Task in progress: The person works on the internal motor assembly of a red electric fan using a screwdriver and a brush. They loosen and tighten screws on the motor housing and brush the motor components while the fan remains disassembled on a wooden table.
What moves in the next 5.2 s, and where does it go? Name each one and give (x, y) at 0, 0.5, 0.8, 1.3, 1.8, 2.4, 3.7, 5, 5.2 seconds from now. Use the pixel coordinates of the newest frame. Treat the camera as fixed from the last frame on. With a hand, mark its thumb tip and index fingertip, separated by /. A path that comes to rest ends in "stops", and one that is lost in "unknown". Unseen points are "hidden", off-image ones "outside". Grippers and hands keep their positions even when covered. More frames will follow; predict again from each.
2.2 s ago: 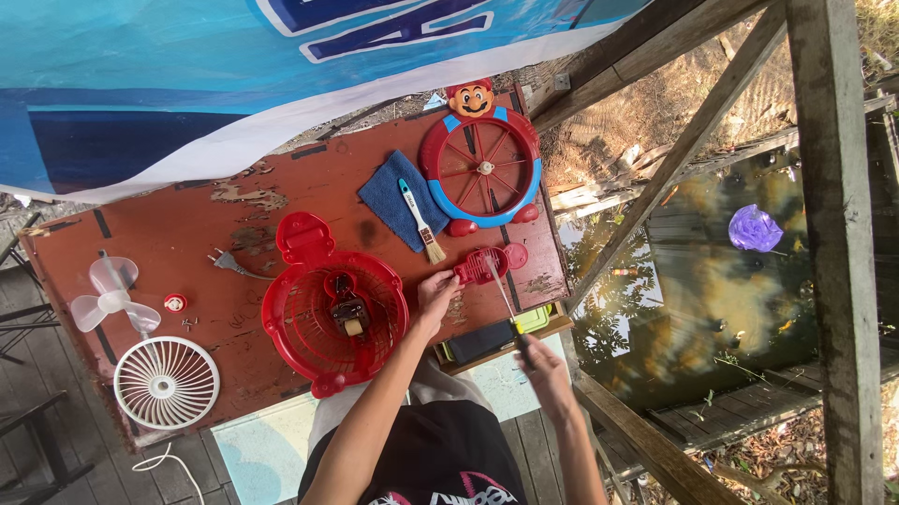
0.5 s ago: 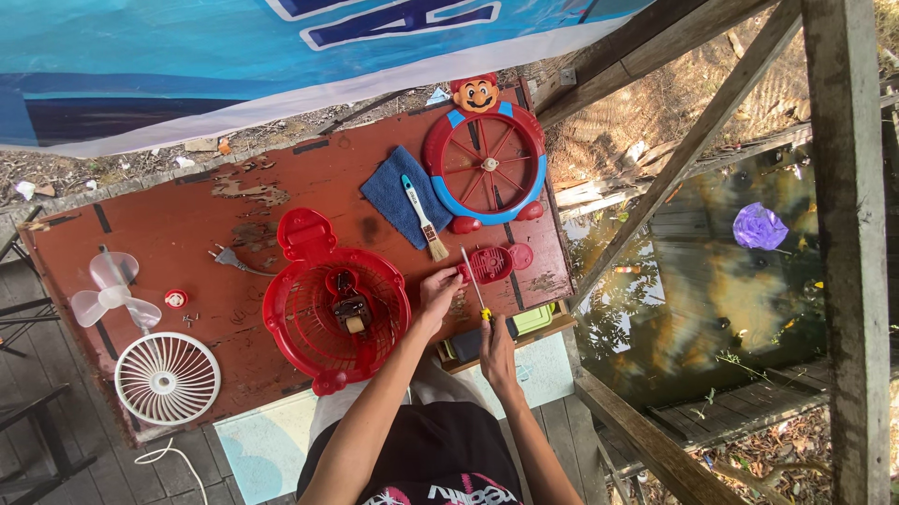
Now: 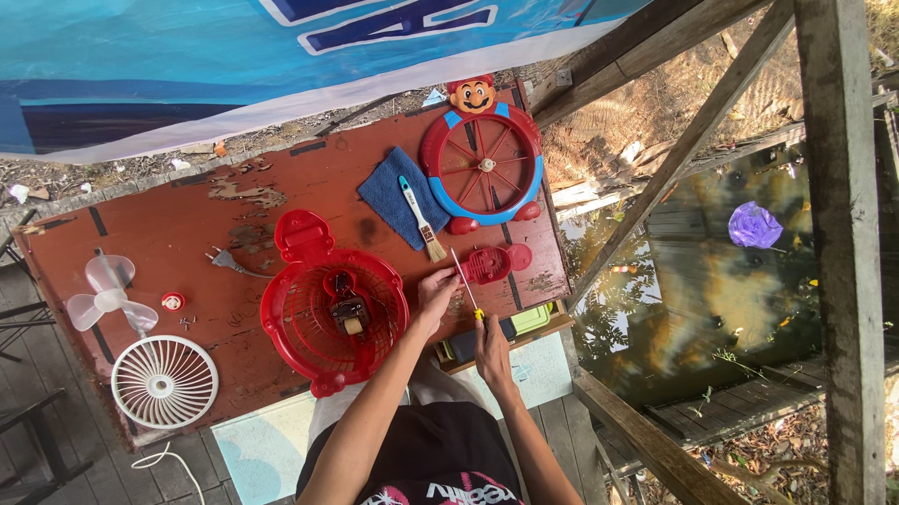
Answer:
yellow and black screwdriver: (475, 306) (538, 308) (538, 299) (488, 283) (494, 259) (501, 239) (470, 263) (569, 304) (572, 316)
small red vented motor cover: (493, 262) (498, 279) (497, 311) (463, 320) (434, 314) (438, 303) (443, 302) (497, 249) (494, 243)
left hand: (458, 277)/(461, 270) (458, 284)/(460, 280) (464, 334)/(466, 322) (473, 348)/(438, 296) (461, 331)/(421, 303) (462, 325)/(417, 294) (464, 326)/(424, 297) (520, 282)/(486, 260) (528, 280)/(489, 252)
right hand: (480, 322)/(483, 321) (526, 304)/(522, 315) (522, 302)/(509, 309) (460, 320)/(469, 312) (484, 268)/(489, 274) (494, 247)/(500, 249) (471, 279)/(479, 271) (559, 293)/(562, 295) (563, 304)/(565, 307)

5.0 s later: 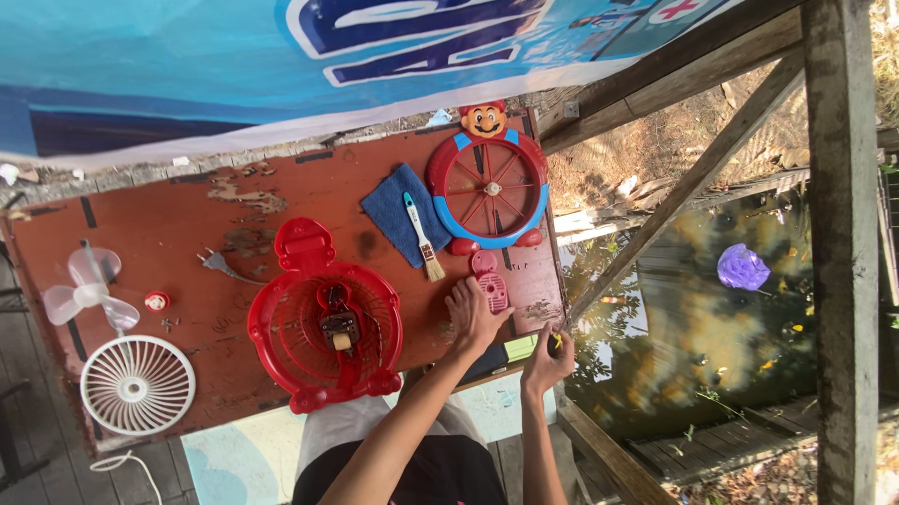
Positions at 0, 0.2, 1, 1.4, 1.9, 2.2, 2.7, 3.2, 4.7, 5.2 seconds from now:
yellow and black screwdriver: (558, 337) (560, 349) (340, 364) (348, 368) (326, 329) (224, 348) (217, 346) (220, 338) (239, 340) (239, 340)
paintbrush with white and teal handle: (423, 238) (423, 238) (423, 238) (423, 238) (423, 238) (423, 238) (404, 233) (372, 262) (341, 351) (350, 336)
small red vented motor cover: (490, 283) (497, 278) (454, 303) stops
left hand: (510, 311)/(477, 285) (518, 309)/(481, 277) (339, 369)/(296, 334) (354, 346)/(324, 326) (309, 339)/(322, 329) (216, 339)/(237, 334) (226, 362)/(219, 357) (234, 349)/(217, 348) (337, 351)/(310, 312) (334, 351)/(309, 312)
right hand: (548, 326)/(551, 327) (551, 337)/(553, 339) (362, 395)/(361, 362) (370, 377)/(383, 359) (356, 339)/(353, 326) (329, 323)/(325, 320) (375, 240)/(388, 223) (363, 262)/(357, 261) (346, 375)/(324, 362) (336, 357)/(330, 349)

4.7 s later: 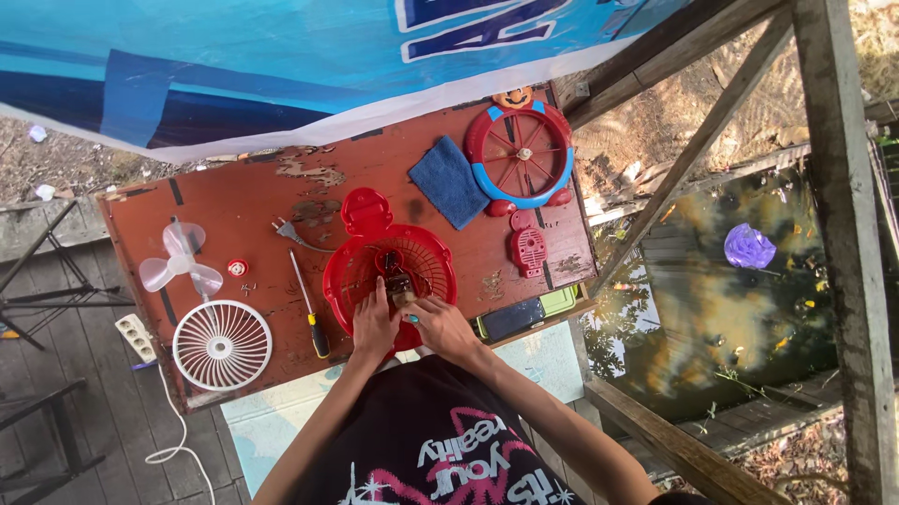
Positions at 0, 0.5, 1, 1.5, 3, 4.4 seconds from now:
paintbrush with white and teal handle: (407, 309) (396, 302) (393, 297) (382, 307) (351, 335) (375, 335)
left hand: (403, 309)/(377, 275) (400, 310)/(374, 275) (400, 309)/(375, 276) (399, 311)/(373, 277) (344, 311)/(352, 311) (348, 311)/(353, 310)
right hand: (425, 319)/(406, 308) (418, 301)/(412, 295) (430, 297)/(416, 290) (418, 306)/(409, 299) (403, 326)/(385, 328) (430, 320)/(407, 327)

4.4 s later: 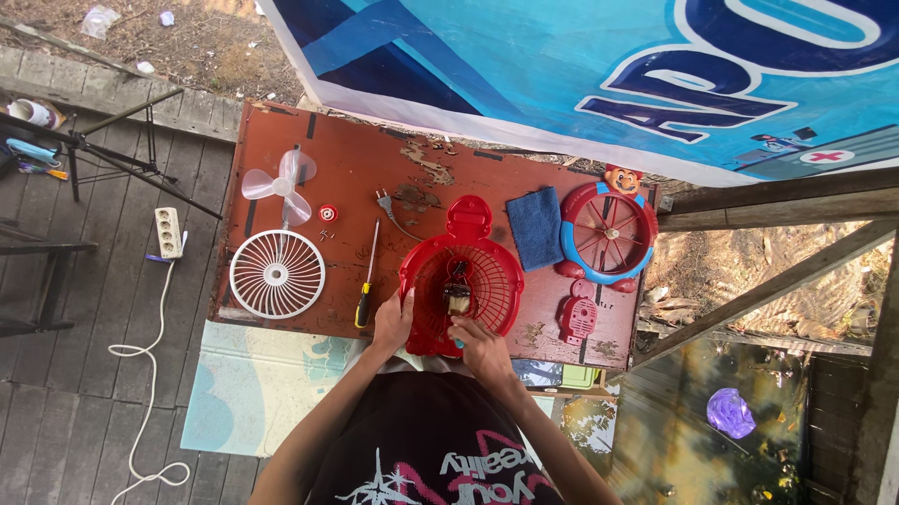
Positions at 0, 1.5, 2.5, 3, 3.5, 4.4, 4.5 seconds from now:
paintbrush with white and teal handle: (458, 323) (472, 316) (470, 276) (476, 270) (465, 268) (480, 267) (476, 268)
right hand: (478, 335)/(456, 331) (481, 324)/(468, 319) (476, 270)/(475, 269) (480, 275)/(476, 268) (474, 270)/(469, 263) (484, 267)/(482, 264) (479, 267)/(478, 262)

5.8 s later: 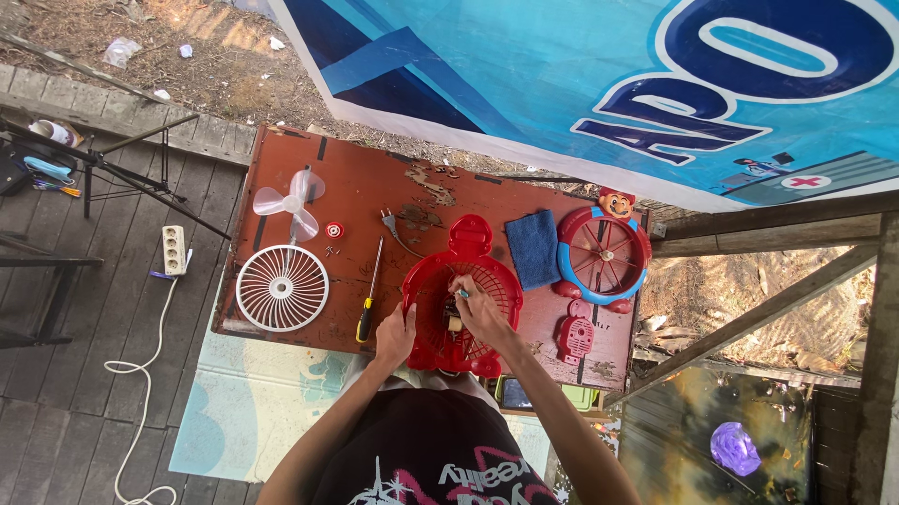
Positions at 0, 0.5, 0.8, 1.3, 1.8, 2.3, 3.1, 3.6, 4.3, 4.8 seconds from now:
paintbrush with white and teal handle: (461, 292) (462, 298) (485, 296) (474, 285) (489, 300) (490, 310) (475, 322) (450, 339) (449, 331) (458, 338)
right hand: (460, 291)/(459, 286) (466, 300)/(469, 296) (487, 292)/(489, 290) (475, 278)/(477, 276) (497, 291)/(494, 292) (492, 314)/(490, 311) (477, 325)/(477, 318) (459, 349)/(441, 341) (460, 342)/(445, 336) (465, 355)/(453, 342)

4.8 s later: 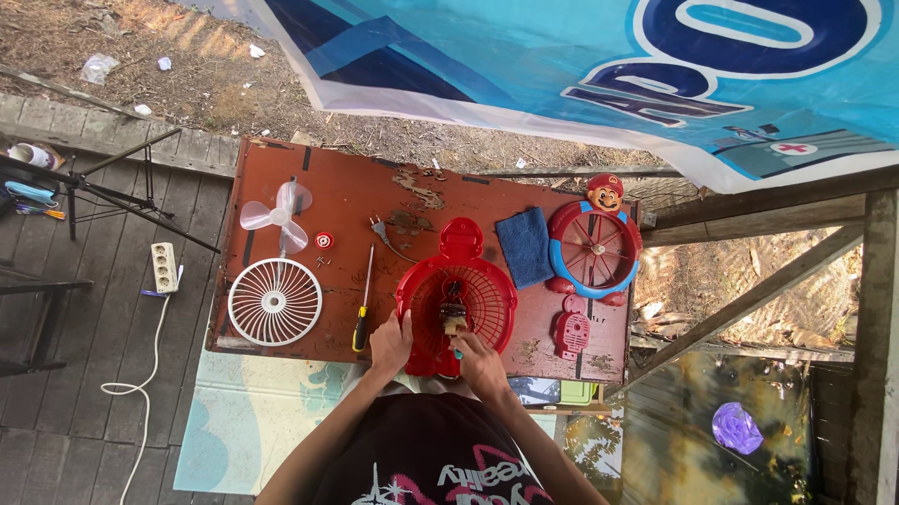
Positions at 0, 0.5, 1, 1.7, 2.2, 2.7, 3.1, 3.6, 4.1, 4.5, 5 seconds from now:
paintbrush with white and teal handle: (455, 339) (469, 342) (471, 338) (472, 300) (439, 329) (456, 358) (467, 341) (464, 342) (460, 343) (452, 346) (434, 344)
right hand: (463, 356)/(450, 344) (474, 345)/(470, 340) (473, 344)/(468, 338) (476, 297)/(476, 295) (442, 328)/(438, 327) (461, 373)/(453, 361) (469, 338)/(463, 339) (464, 333)/(462, 334) (459, 325)/(459, 326) (462, 327)/(458, 328) (441, 337)/(438, 336)

